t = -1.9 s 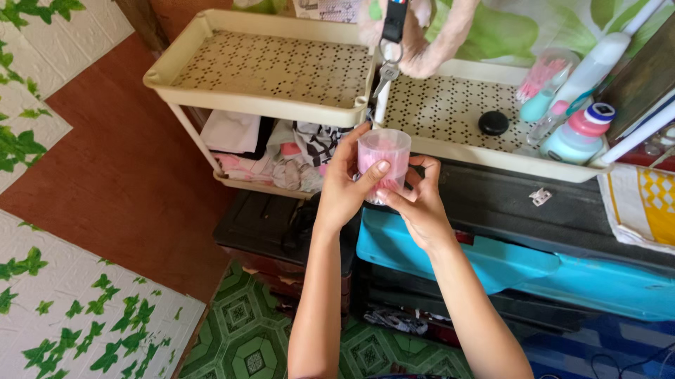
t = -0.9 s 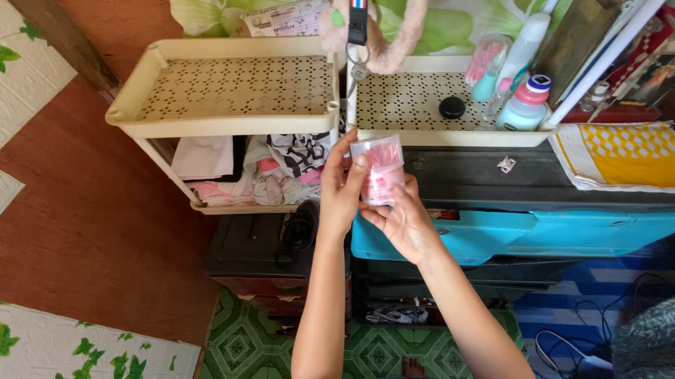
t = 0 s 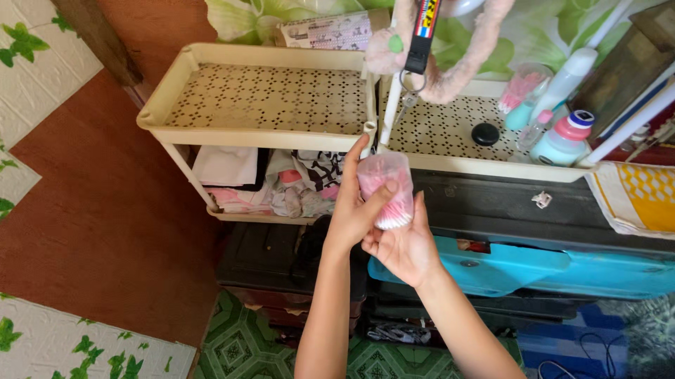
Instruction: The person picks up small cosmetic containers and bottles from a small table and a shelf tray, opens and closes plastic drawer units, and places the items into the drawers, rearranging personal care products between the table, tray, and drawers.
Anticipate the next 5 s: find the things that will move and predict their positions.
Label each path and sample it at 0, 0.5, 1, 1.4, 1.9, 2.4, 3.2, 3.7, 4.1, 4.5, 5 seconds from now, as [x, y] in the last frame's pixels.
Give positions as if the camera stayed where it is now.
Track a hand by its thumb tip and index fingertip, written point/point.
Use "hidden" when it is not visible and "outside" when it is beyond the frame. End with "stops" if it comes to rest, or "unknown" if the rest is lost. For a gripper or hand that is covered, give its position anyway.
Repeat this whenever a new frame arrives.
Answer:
clear tub of pink cotton swabs: [386, 189] [355, 168] [320, 158] [294, 159] [303, 139] [286, 163] outside outside hidden hidden hidden
left hand: [395, 186]/[366, 138] [371, 174]/[338, 126] [309, 159]/[296, 116] [302, 152]/[280, 116] [269, 138]/[278, 102] [282, 163]/[260, 124] outside outside unknown
right hand: [421, 193]/[370, 195] [384, 178]/[346, 178] [344, 167]/[310, 170] [317, 169]/[294, 166] [339, 147]/[290, 161] [332, 162]/[291, 168] [79, 375]/[56, 372] outside unknown

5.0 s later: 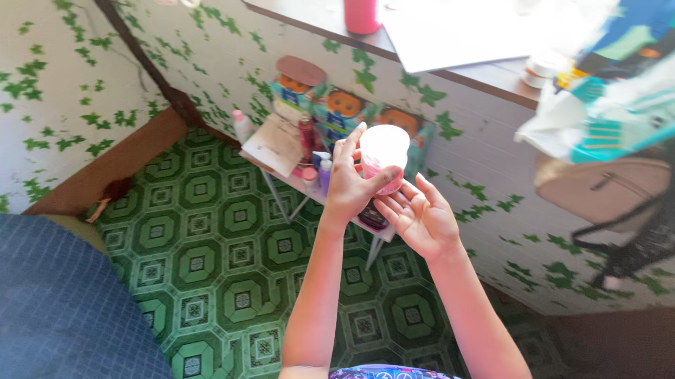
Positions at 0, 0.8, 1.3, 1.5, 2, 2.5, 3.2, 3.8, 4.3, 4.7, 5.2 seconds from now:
clear tub of pink cotton swabs: [384, 157] [262, 130] [281, 106] [283, 102] [289, 110] [303, 139] [312, 140] [312, 141] [307, 137] [302, 130] [302, 134]
left hand: [399, 171]/[362, 124] [266, 146]/[257, 110] [286, 122]/[279, 86] [287, 116]/[282, 82] [290, 122]/[286, 93] [304, 144]/[307, 129] [310, 151]/[308, 128] [312, 150]/[308, 127] [303, 149]/[299, 122] [301, 134]/[302, 122] [305, 125]/[310, 110]
right hand: [420, 177]/[390, 174] [286, 136]/[277, 142] [303, 115]/[304, 120] [310, 107]/[307, 116] [319, 100]/[312, 115] [328, 112]/[322, 125] [330, 113]/[323, 118] [334, 116]/[326, 117] [327, 114]/[319, 115] [312, 114]/[307, 113] [316, 121]/[317, 118]

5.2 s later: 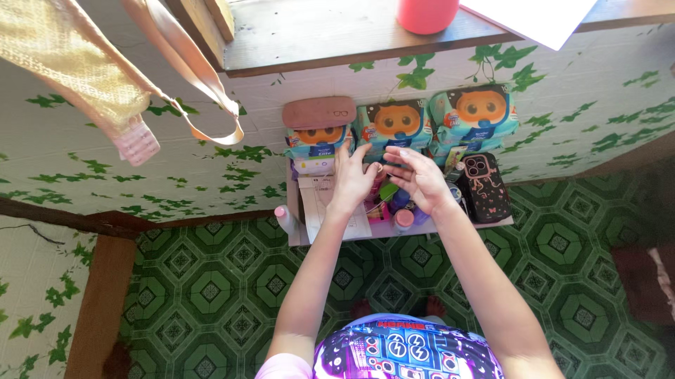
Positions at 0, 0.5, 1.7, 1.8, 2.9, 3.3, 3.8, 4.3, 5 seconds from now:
left hand: [378, 165]/[368, 143] [417, 171]/[394, 128] [440, 163]/[410, 115] [438, 163]/[415, 115] [464, 139]/[472, 108] [554, 120]/[524, 139] [610, 125]/[582, 142] [595, 146]/[604, 119] [637, 155]/[649, 133]
right hand: [404, 153]/[391, 148] [422, 169]/[434, 136] [434, 155]/[453, 118] [429, 153]/[447, 121] [482, 158]/[488, 148] [542, 157]/[537, 158] [591, 159]/[585, 164] [618, 146]/[622, 137] [655, 157]/[659, 152]

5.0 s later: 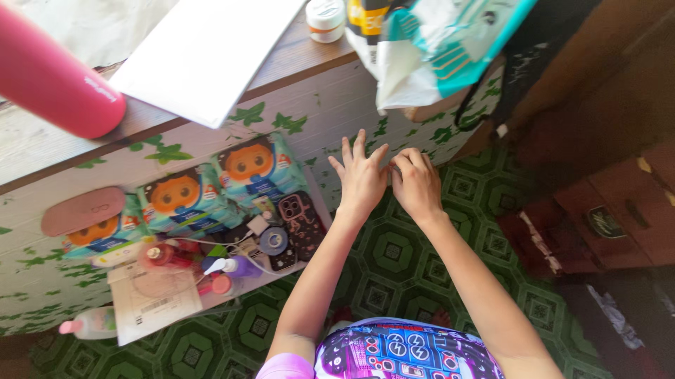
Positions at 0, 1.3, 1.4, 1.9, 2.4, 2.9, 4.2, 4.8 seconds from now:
left hand: [382, 172]/[385, 148] outside outside outside outside outside outside outside
right hand: [393, 171]/[393, 166] outside outside outside outside outside outside outside

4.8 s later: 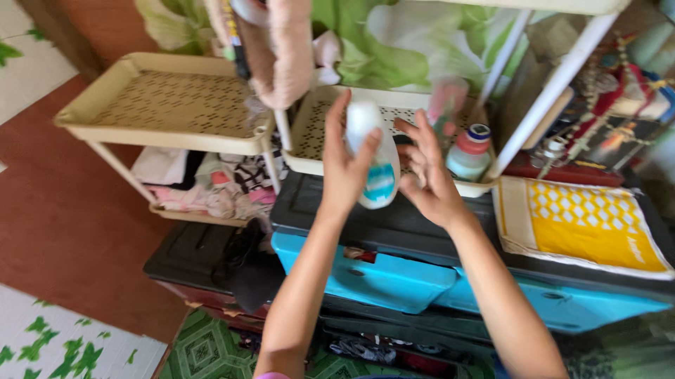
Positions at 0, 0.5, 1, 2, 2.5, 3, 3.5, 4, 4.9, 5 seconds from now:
white baby lotion bottle with teal label: [372, 155] [381, 165] [362, 186] [142, 348] outside outside outside outside outside outside
left hand: [375, 134]/[347, 95] [397, 174]/[376, 139] [375, 182]/[357, 154] [183, 318]/[74, 324] outside outside outside outside unknown
right hand: [405, 184]/[423, 118] [360, 185]/[391, 139] [349, 196]/[385, 148] [149, 335]/[153, 295] outside outside outside outside outside outside

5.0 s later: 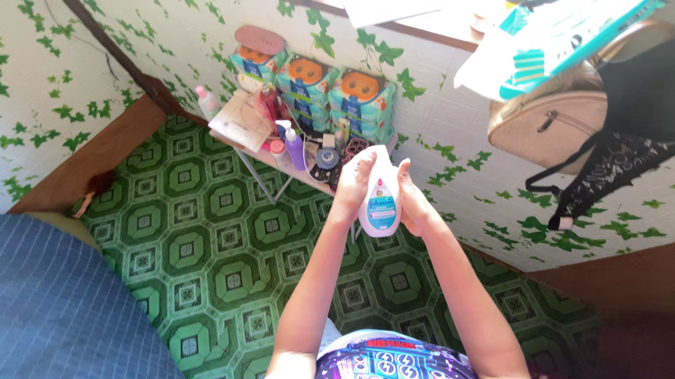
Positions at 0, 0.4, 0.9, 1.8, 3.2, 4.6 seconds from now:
white baby lotion bottle with teal label: [380, 193] [368, 153] [338, 135] [315, 116] [246, 118] [275, 126]
left hand: [372, 156]/[383, 159] [365, 113]/[376, 117] [341, 97]/[340, 104] [320, 112]/[317, 100] [248, 108]/[241, 105] [281, 130]/[271, 116]
right hand: [409, 164]/[377, 172] [395, 129]/[369, 140] [357, 112]/[339, 124] [353, 120]/[349, 129] [292, 97]/[287, 111] [278, 119]/[274, 111]

